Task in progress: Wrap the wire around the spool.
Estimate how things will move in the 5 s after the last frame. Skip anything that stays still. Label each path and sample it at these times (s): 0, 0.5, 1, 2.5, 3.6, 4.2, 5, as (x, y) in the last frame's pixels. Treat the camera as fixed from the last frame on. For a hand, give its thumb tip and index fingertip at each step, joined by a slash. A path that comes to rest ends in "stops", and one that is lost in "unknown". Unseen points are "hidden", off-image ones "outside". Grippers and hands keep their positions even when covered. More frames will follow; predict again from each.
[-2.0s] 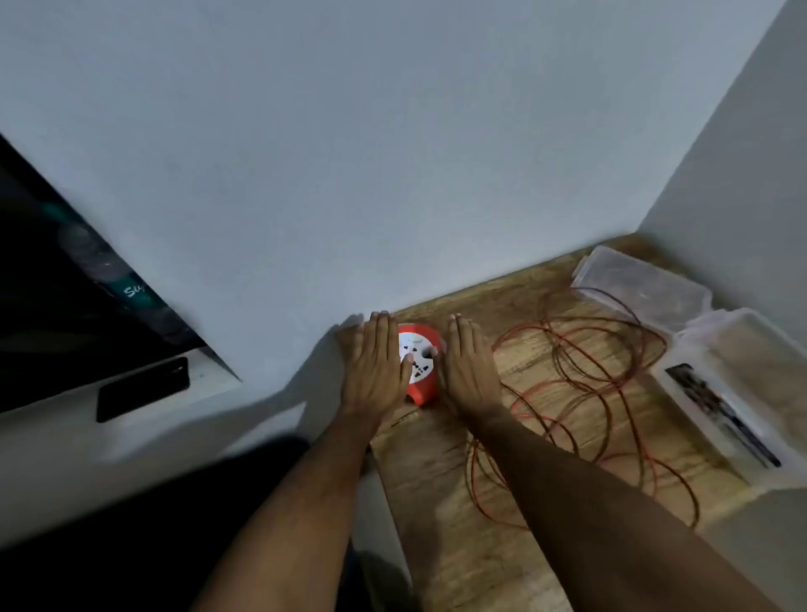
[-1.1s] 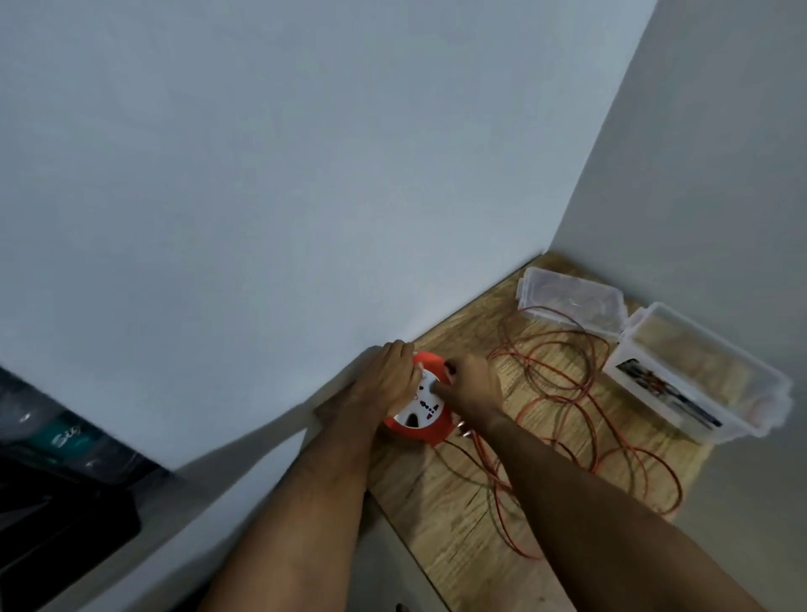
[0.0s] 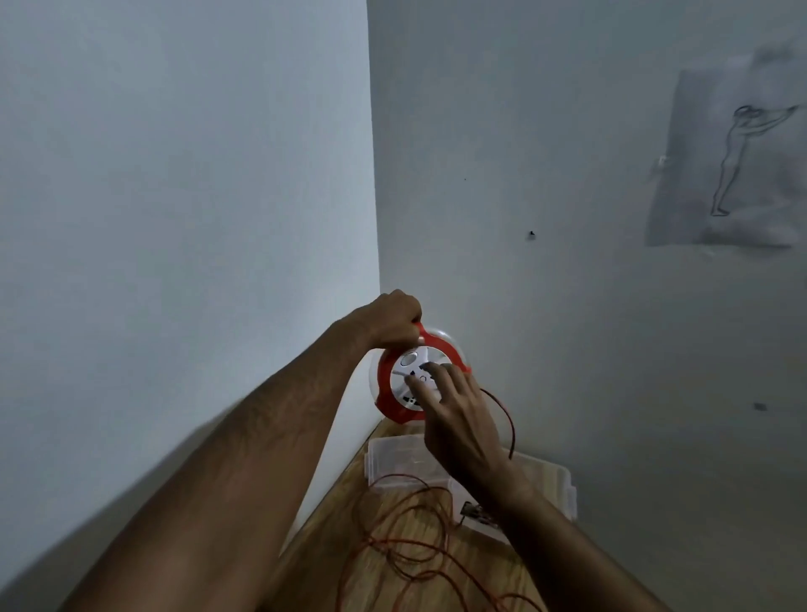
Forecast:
red and white extension cord reel: (420, 375) (421, 349) (439, 345) (455, 352) (455, 354) (464, 360) (468, 369)
red power cord with plug: (416, 549) (407, 527) (409, 513) (422, 535) (425, 539) stops
left hand: (416, 336)/(406, 337) (431, 315)/(427, 306) (448, 311)/(454, 305) (460, 315)/(466, 311) (465, 318)/(469, 315) (470, 322)/(475, 320) (476, 334)/(481, 328)
right hand: (426, 409)/(417, 375) (425, 386)/(409, 342) (445, 371)/(436, 336) (461, 377)/(447, 338) (462, 343)/(472, 347) (461, 388)/(457, 344) (482, 354)/(485, 378)

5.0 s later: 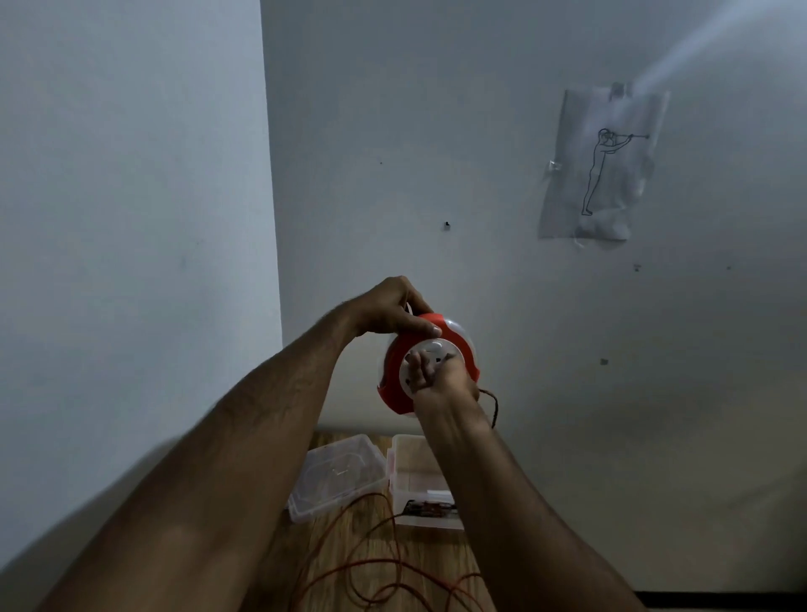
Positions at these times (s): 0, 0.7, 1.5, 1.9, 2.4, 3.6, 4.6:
red and white extension cord reel: (429, 365) (433, 352) (435, 359) (433, 349) (432, 356) (431, 351) (441, 365)
red power cord with plug: (385, 562) (394, 563) (389, 564) (399, 564) (403, 568) (400, 569) (389, 567)
left hand: (437, 327)/(436, 320) (435, 311)/(433, 307) (443, 323)/(442, 314) (435, 307)/(434, 303) (438, 316)/(437, 311) (432, 307)/(430, 305) (449, 329)/(448, 319)
right hand: (446, 348)/(442, 372) (443, 382)/(426, 341) (452, 340)/(447, 370) (426, 363)/(430, 341) (431, 384)/(425, 342) (440, 388)/(425, 345) (461, 349)/(445, 374)

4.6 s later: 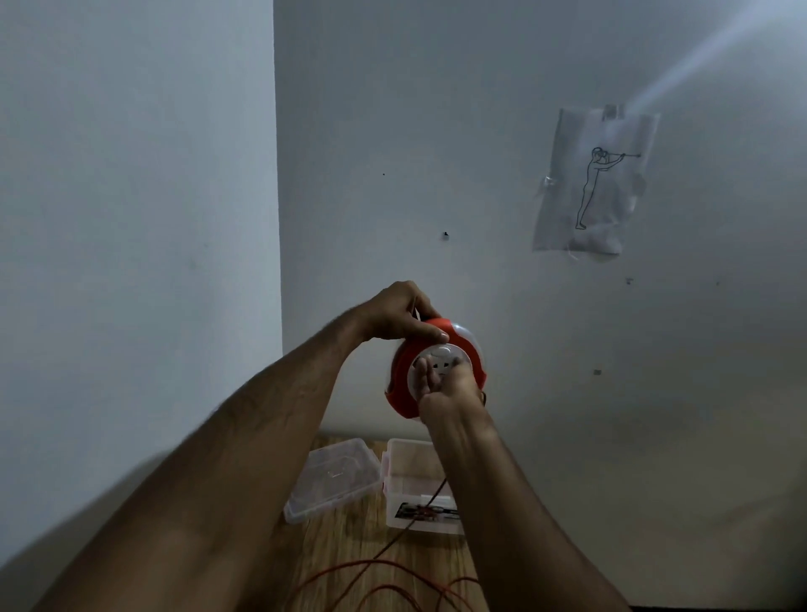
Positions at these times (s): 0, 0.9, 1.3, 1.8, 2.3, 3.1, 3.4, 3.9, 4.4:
red and white extension cord reel: (436, 368) (435, 363) (447, 356) (438, 356) (445, 359) (435, 365) (432, 363) stops
red power cord with plug: (381, 562) (391, 563) (404, 568) (410, 571) (414, 572) (414, 574) (419, 573) stops
left hand: (445, 333)/(444, 324) (440, 326)/(439, 320) (452, 320)/(451, 311) (440, 316)/(440, 311) (445, 321)/(444, 314) (442, 330)/(440, 321) (444, 331)/(443, 322) (435, 323)/(433, 320) (442, 320)/(439, 316)
right hand: (456, 353)/(440, 377) (428, 392)/(432, 348) (436, 339)/(465, 350) (457, 339)/(454, 342) (447, 386)/(439, 346) (448, 348)/(446, 382) (444, 349)/(442, 382) (441, 363)/(451, 347) (427, 392)/(428, 345)

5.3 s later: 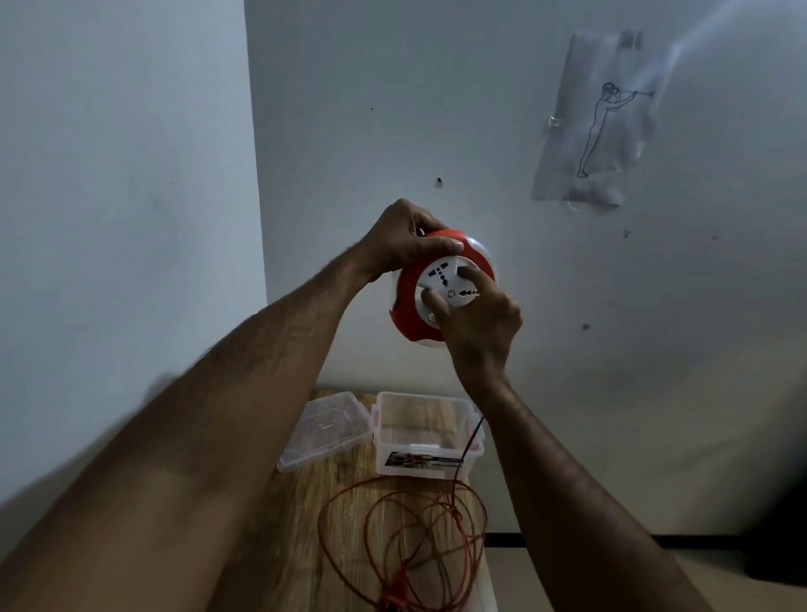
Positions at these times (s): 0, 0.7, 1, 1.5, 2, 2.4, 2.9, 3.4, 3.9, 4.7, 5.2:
red and white extension cord reel: (444, 288) (486, 287) (507, 297) (539, 299) (577, 306) (606, 311) (658, 307) (674, 305) (662, 301) (688, 285) (681, 285)
red power cord with plug: (422, 530) (462, 524) (500, 510) (541, 498) (567, 495) (601, 495) (662, 494) (689, 516) (698, 498) (752, 459) (708, 456)
left hand: (459, 244)/(454, 236) (511, 251)/(500, 238) (527, 262)/(517, 252) (549, 259)/(539, 250) (590, 264)/(579, 259) (631, 273)/(618, 267) (672, 267)/(656, 263) (682, 260)/(664, 257) (681, 257)/(663, 254) (700, 239)/(685, 238) (707, 246)/(686, 241)
right hand: (425, 285)/(461, 262) (492, 273)/(503, 293) (521, 279)/(504, 302) (534, 309)/(542, 287) (579, 338)/(567, 304) (596, 338)/(604, 300) (651, 300)/(679, 288) (674, 301)/(685, 308) (654, 342)/(660, 289) (682, 279)/(708, 258) (690, 276)/(687, 296)

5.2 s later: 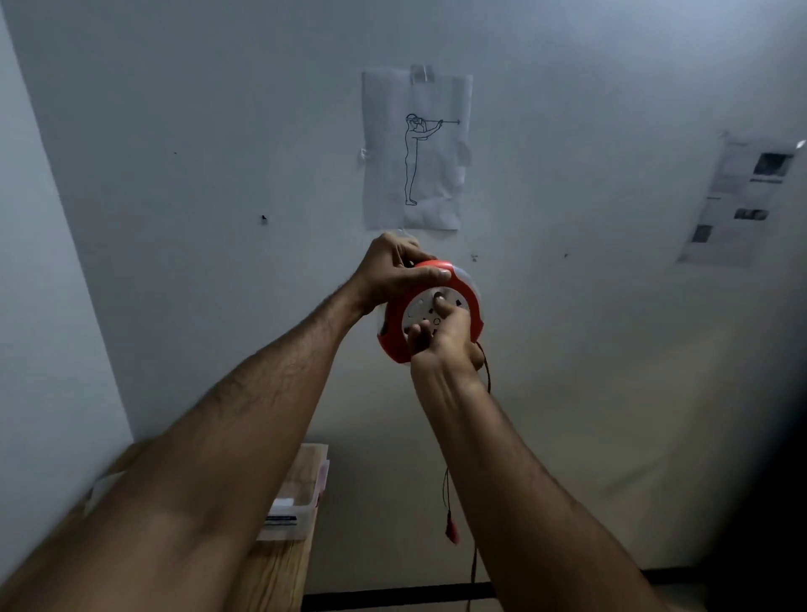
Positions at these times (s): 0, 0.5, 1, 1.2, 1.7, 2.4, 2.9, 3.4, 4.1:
red power cord with plug: (449, 505) (444, 485) (459, 461) (464, 454) (526, 410) (486, 518) (483, 462) (493, 422) (471, 427)
left hand: (447, 270)/(441, 266) (430, 254)/(428, 250) (429, 264)/(427, 261) (440, 268)/(436, 264) (453, 262)/(446, 258) (453, 271)/(439, 266) (448, 258)/(436, 256) (430, 259)/(425, 257) (438, 259)/(430, 261)
right hand: (433, 303)/(437, 324) (432, 325)/(440, 310) (432, 340)/(412, 311) (427, 349)/(418, 309) (429, 296)/(465, 293) (440, 294)/(435, 314) (484, 342)/(480, 344) (522, 318)/(513, 330) (473, 355)/(475, 307)

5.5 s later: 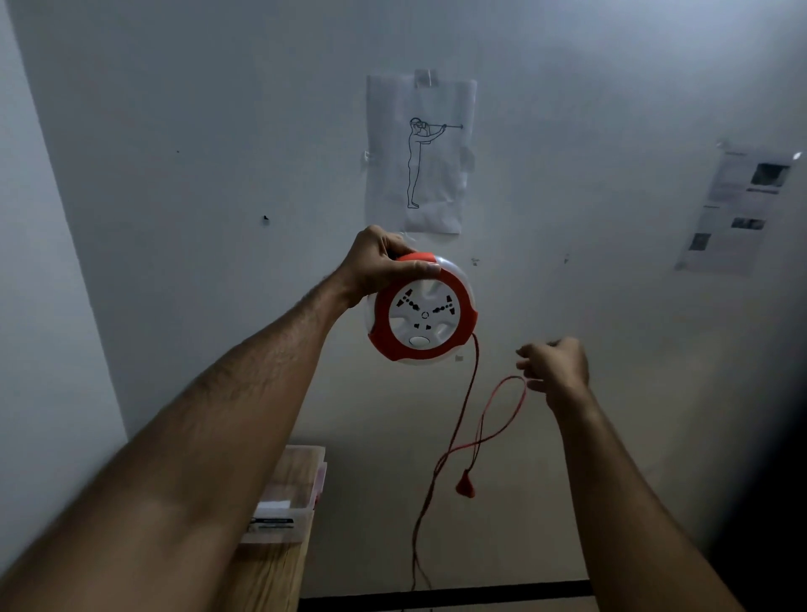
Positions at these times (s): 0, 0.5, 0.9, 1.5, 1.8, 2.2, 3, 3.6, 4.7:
red and white extension cord reel: (422, 309) (431, 309) (427, 308) (439, 304) (440, 307) (450, 305) (443, 313) (428, 302) (420, 302)
red power cord with plug: (451, 450) (439, 516) (460, 521) (453, 482) (444, 498) (472, 470) (475, 475) (518, 420) (507, 433)
left hand: (435, 267)/(426, 267) (444, 262)/(433, 265) (439, 260)/(429, 263) (454, 258)/(441, 261) (466, 264)/(448, 263) (458, 256)/(444, 259) (465, 268)/(450, 272) (435, 252)/(426, 258) (425, 255)/(423, 255)
right hand: (520, 352)/(522, 355) (439, 350)/(421, 304) (430, 350)/(416, 315) (419, 305)/(453, 282) (442, 295)/(454, 311) (460, 288)/(444, 310) (430, 326)/(451, 288) (513, 324)/(511, 312) (566, 366)/(564, 348)

